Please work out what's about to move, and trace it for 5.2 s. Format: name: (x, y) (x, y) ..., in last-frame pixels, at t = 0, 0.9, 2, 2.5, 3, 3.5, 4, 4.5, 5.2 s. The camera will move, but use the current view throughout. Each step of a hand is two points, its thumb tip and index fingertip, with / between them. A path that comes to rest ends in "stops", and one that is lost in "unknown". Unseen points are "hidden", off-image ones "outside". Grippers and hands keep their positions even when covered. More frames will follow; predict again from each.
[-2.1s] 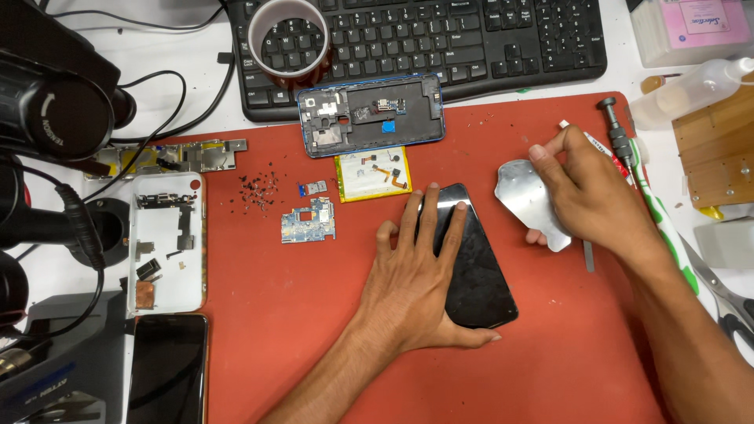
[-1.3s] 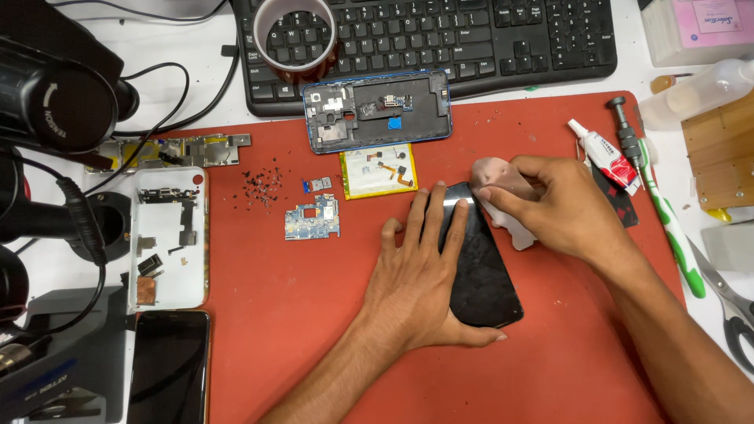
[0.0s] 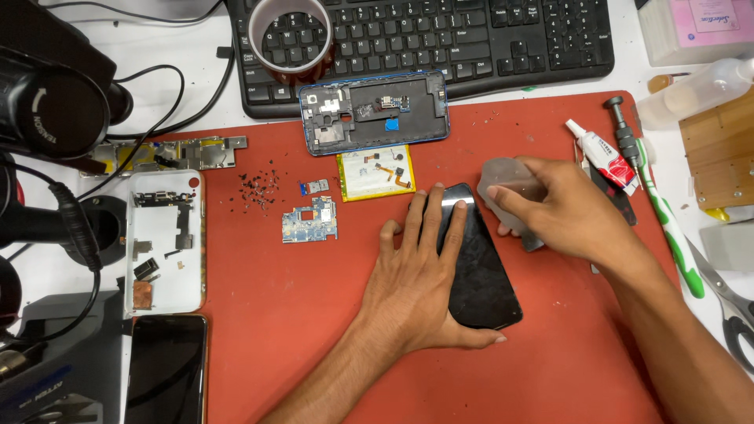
thin metal pry tool: (514, 203) (502, 195) (506, 203) (500, 196) (495, 186) (499, 206) (509, 232) (527, 276) (523, 220)
right hand: (494, 191)/(492, 196) (486, 188)/(489, 199) (478, 187)/(488, 214) (488, 190)/(495, 209) (484, 194)/(473, 194) (484, 211)/(478, 206) (498, 241)/(524, 257) (516, 285)/(545, 300) (498, 201)/(499, 214)

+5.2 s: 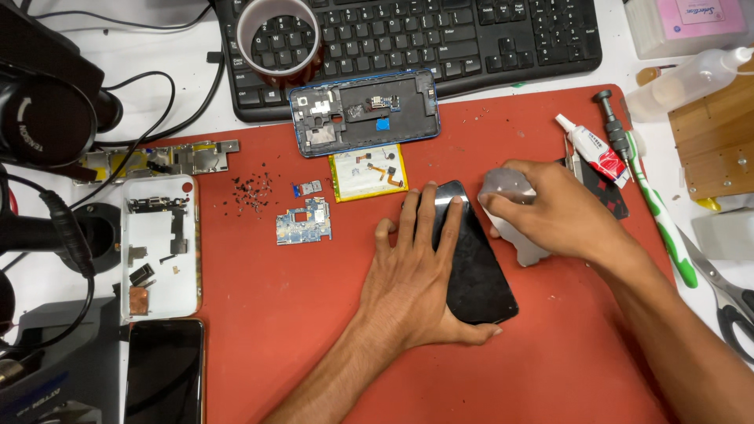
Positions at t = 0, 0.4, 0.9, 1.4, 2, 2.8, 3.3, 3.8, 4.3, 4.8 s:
thin metal pry tool: (515, 216) (502, 205) (501, 202) (486, 182) (488, 211) (526, 282) (533, 227) (495, 202) (492, 191) (471, 182)
right hand: (489, 197)/(491, 210) (473, 188)/(496, 205) (472, 185)/(484, 211) (474, 187)/(481, 197) (482, 216)/(500, 228) (516, 290)/(542, 307) (513, 224)/(533, 229) (470, 187)/(483, 205) (474, 188)/(495, 205) (465, 191)/(470, 180)

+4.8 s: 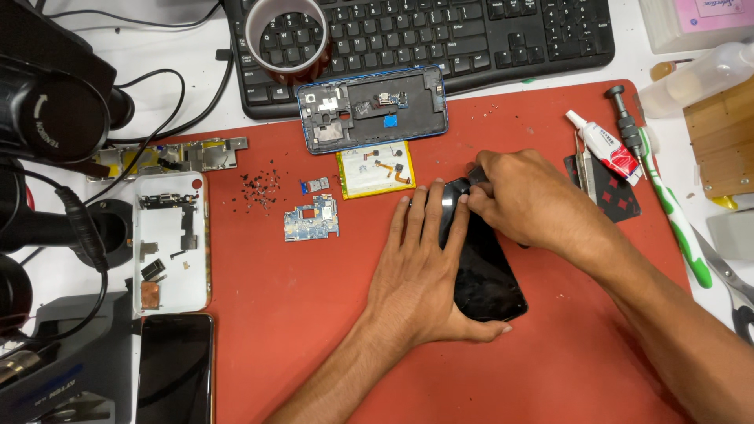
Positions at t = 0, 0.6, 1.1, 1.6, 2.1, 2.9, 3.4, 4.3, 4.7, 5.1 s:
thin metal pry tool: (481, 180) (502, 214) (535, 280) (574, 291) (561, 302) (563, 307) (558, 301) (548, 289) (545, 302) (530, 278)
right hand: (475, 189)/(480, 178) (494, 220)/(512, 233) (523, 291)/(542, 300) (548, 280)/(547, 295) (536, 301)/(552, 320) (536, 304)/(550, 320) (533, 299)/(522, 305) (526, 289)/(545, 304) (534, 312)/(535, 313) (521, 286)/(543, 300)

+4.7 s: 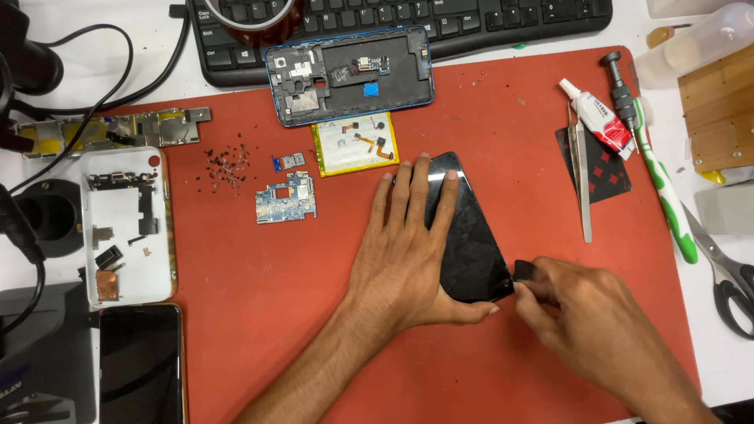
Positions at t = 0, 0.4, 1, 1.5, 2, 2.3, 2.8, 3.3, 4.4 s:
thin metal pry tool: (534, 281) (519, 257) (489, 195) (466, 147) (507, 180) (521, 225) (538, 273) (537, 279) (518, 271)
right hand: (523, 292)/(523, 292) (510, 265)/(531, 279) (486, 199)/(510, 219) (464, 150)/(481, 162) (489, 162)/(494, 192) (502, 226)/(519, 243) (517, 272)/(537, 291) (520, 286)/(519, 283) (515, 280)/(513, 274)

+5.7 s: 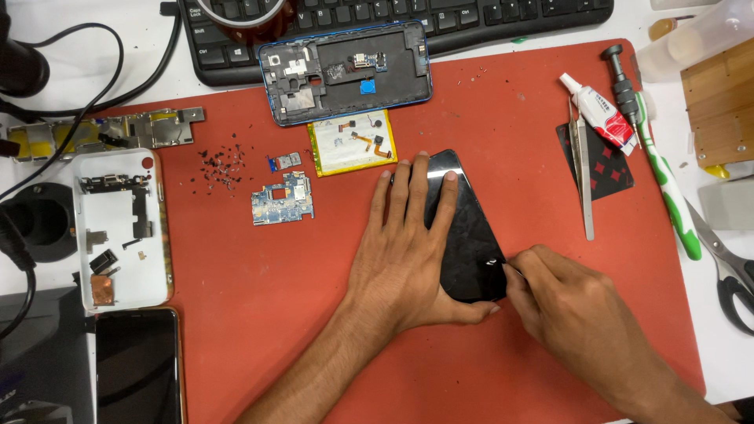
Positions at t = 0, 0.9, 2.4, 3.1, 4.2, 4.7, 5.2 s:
thin metal pry tool: (516, 267) (551, 274) (581, 327) (546, 187) (488, 157) (473, 155) (490, 195)
right hand: (512, 272)/(517, 277) (525, 272)/(510, 260) (560, 310)/(560, 321) (530, 190)/(552, 176) (469, 159)/(473, 156) (473, 163)/(502, 179) (490, 196)/(512, 212)

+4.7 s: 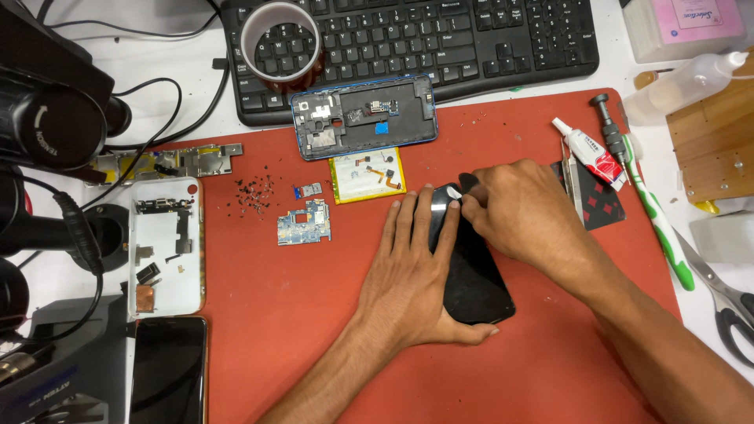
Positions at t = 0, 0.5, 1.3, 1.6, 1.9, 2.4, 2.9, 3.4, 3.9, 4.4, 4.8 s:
thin metal pry tool: (474, 188) (489, 225) (493, 234) (492, 228) (481, 223) (507, 269) (522, 283) (533, 294) (533, 297) (522, 291) (487, 227)
right hand: (474, 196)/(500, 210) (489, 226)/(509, 241) (493, 236)/(517, 257) (477, 206)/(505, 228) (469, 191)/(493, 214) (507, 280)/(535, 304) (513, 295)/(540, 310) (519, 304)/(539, 322) (521, 307)/(542, 322) (514, 297)/(540, 314) (486, 235)/(508, 248)

